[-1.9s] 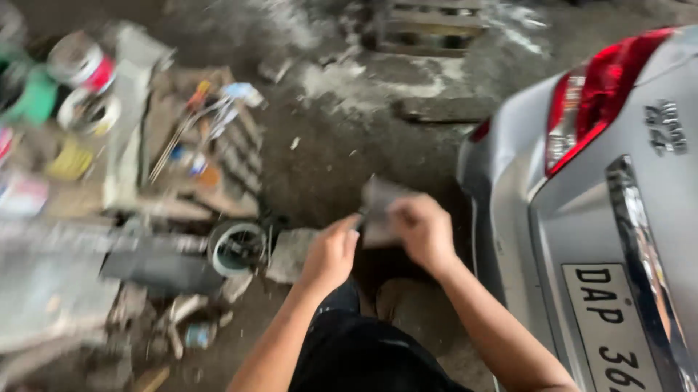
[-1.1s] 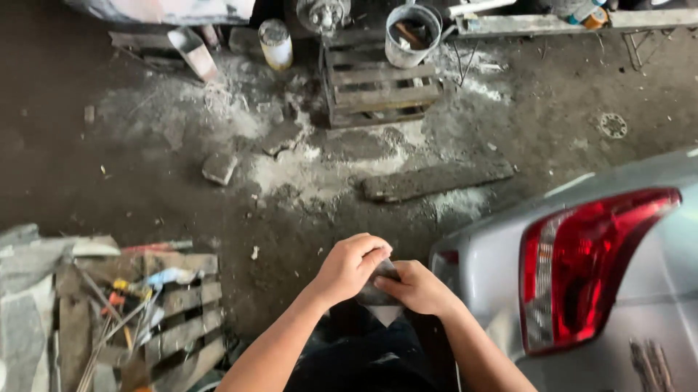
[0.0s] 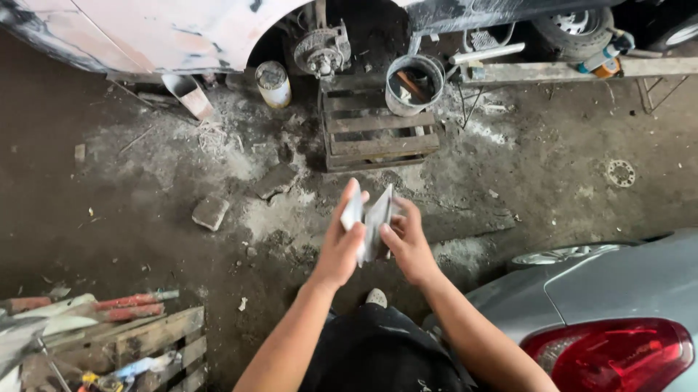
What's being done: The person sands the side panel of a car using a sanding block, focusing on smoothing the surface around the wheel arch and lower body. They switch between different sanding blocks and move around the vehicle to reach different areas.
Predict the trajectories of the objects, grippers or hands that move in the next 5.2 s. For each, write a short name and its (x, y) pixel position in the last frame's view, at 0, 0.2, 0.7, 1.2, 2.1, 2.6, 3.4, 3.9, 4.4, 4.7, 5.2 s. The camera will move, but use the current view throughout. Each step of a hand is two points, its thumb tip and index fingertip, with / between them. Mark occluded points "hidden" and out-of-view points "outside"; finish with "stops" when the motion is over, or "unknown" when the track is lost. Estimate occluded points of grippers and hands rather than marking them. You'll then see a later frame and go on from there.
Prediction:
large metal putty scraper: (380, 221) (381, 214) (327, 222) (344, 190) (371, 217) (401, 212) (358, 209) (367, 228) (377, 257) (363, 265) (291, 239)
shiny metal putty scraper: (352, 212) (347, 224) (320, 197) (313, 224) (351, 235) (364, 227) (350, 226) (342, 222) (334, 219) (309, 222) (247, 268)
left hand: (358, 227)/(354, 185) (341, 220)/(352, 186) (295, 202)/(318, 178) (309, 220)/(319, 207) (337, 223)/(331, 204) (323, 223)/(326, 211) (335, 211)/(338, 195) (357, 220)/(358, 203) (334, 233)/(337, 216) (310, 232)/(308, 217) (206, 268)/(232, 255)
right hand: (381, 230)/(385, 207) (370, 232)/(373, 203) (322, 228)/(319, 200) (338, 217)/(339, 205) (371, 237)/(366, 222) (402, 226)/(397, 220) (355, 243)/(343, 224) (366, 238)/(363, 229) (384, 250)/(389, 217) (366, 256)/(379, 225) (299, 221)/(291, 213)

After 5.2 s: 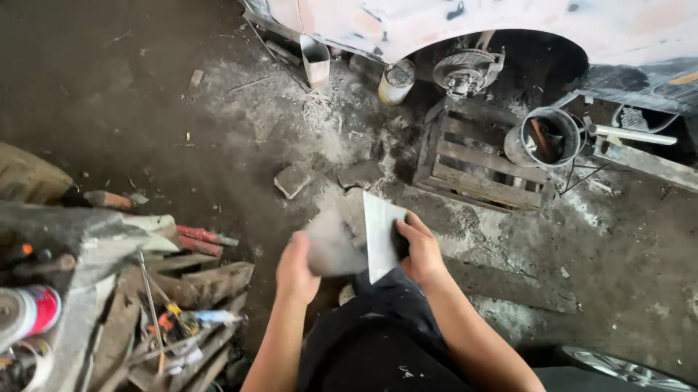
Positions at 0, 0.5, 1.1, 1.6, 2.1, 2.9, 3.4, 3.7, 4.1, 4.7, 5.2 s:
large metal putty scraper: (383, 234) (271, 202) (261, 124) (332, 94) (334, 104) (341, 58) (341, 54) (342, 51) (345, 58) (342, 63) (346, 55)
shiny metal putty scraper: (333, 246) (247, 187) (256, 108) (289, 86) (324, 89) (308, 93) (313, 101) stops
left hand: (298, 233)/(320, 228) (252, 197)/(262, 207) (245, 119)/(238, 125) (283, 95)/(288, 91) (320, 99)/(311, 104) (308, 104)/(301, 103) (310, 112)/(302, 111) stops
right hand: (399, 220)/(391, 208) (290, 189)/(302, 163) (232, 137)/(280, 122) (320, 96)/(324, 93) (329, 113)/(351, 104) (337, 60)/(338, 58) (338, 56)/(338, 54) (338, 54)/(338, 53) (341, 60)/(342, 58) (339, 63)/(342, 60) (340, 54)/(342, 52)

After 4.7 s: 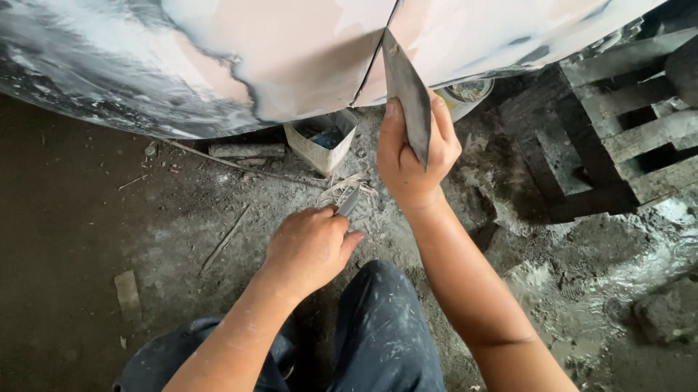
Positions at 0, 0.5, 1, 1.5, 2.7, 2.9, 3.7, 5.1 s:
large metal putty scraper: (407, 94) (437, 67) (442, 73) (431, 76) (403, 98) (406, 95) (401, 95) (391, 123)
shiny metal putty scraper: (348, 204) (350, 209) (350, 209) (347, 208) hidden hidden (350, 190) (329, 181)
left hand: (361, 239)/(338, 238) (361, 242)/(340, 241) (362, 242)/(339, 241) (359, 241)/(338, 239) (363, 237)/(340, 237) (361, 239)/(339, 239) (362, 227)/(339, 228) (365, 220)/(347, 222)
right hand: (398, 99)/(405, 86) (413, 71)/(416, 61) (418, 81)/(431, 67) (412, 80)/(417, 71) (390, 105)/(395, 99) (395, 98)/(398, 87) (393, 100)/(395, 91) (381, 131)/(393, 128)

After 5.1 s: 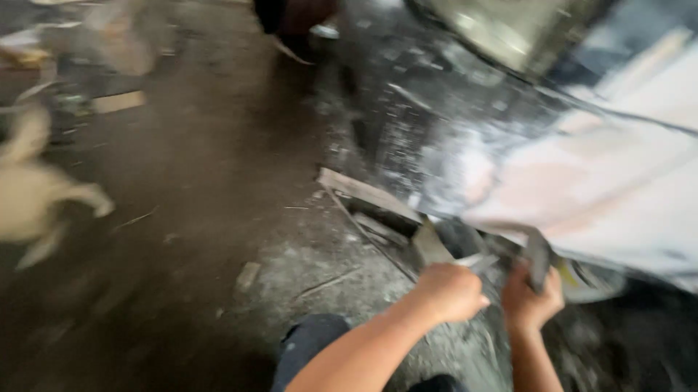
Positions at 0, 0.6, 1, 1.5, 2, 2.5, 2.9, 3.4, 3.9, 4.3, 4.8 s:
large metal putty scraper: (538, 257) (536, 260) (531, 271) (521, 296) (495, 309) (492, 295) (600, 286) (582, 278) (575, 304) (558, 295) (526, 266)
shiny metal putty scraper: (473, 262) (487, 271) (488, 281) (488, 270) (490, 275) (491, 263) stops
left hand: (485, 305)/(464, 298) (487, 305)/(467, 295) (490, 307)/(471, 296) (487, 304)/(466, 291) (482, 299)/(465, 291) (480, 294)/(463, 288) (490, 293)/(467, 284) (491, 294)/(468, 283) (488, 293)/(468, 277) stops
right hand: (528, 258)/(535, 261) (533, 264)/(537, 264) (528, 269)/(536, 263) (510, 291)/(512, 288) (490, 324)/(511, 303) (503, 310)/(511, 301) (601, 292)/(613, 295) (588, 288)/(598, 291) (565, 298)/(577, 295) (551, 309)/(573, 298) (515, 283)/(531, 272)

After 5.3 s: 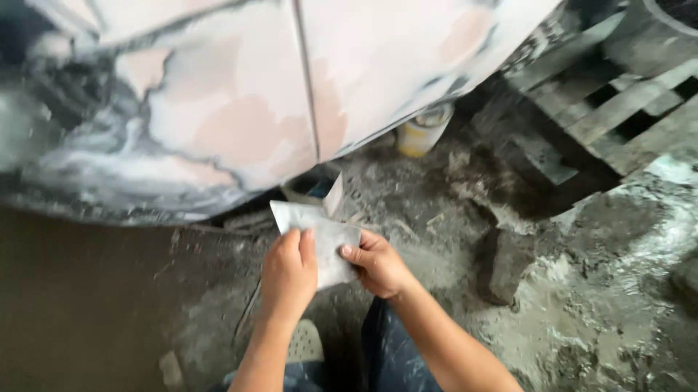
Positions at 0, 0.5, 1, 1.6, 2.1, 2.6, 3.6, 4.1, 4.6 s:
large metal putty scraper: (334, 253) (324, 267) (369, 262) (336, 267) (314, 337) (325, 316) outside outside outside
shiny metal putty scraper: (293, 219) (297, 228) (343, 208) (355, 242) (324, 296) (308, 277) hidden hidden hidden
left hand: (315, 233)/(307, 244) (305, 241)/(301, 246) (351, 224)/(331, 234) (329, 206)/(326, 202) (289, 285)/(276, 278) unknown
right hand: (343, 247)/(335, 237) (344, 257)/(336, 243) (392, 247)/(379, 226) (352, 269)/(351, 267) (328, 345)/(322, 321) (342, 336)/(344, 316) outside outside unknown

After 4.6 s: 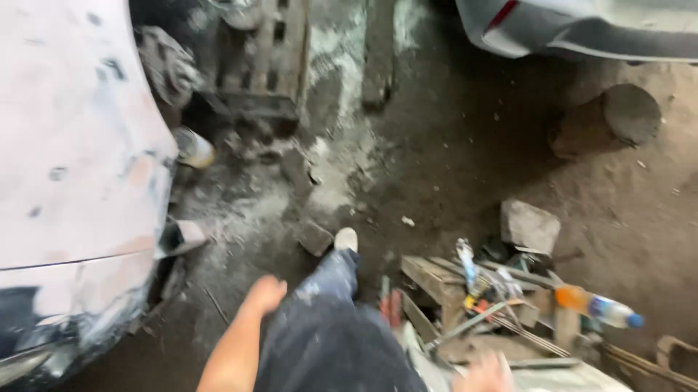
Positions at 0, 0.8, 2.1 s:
large metal putty scraper: (458, 271) outside hidden
left hand: (288, 285)/(281, 288) outside outside

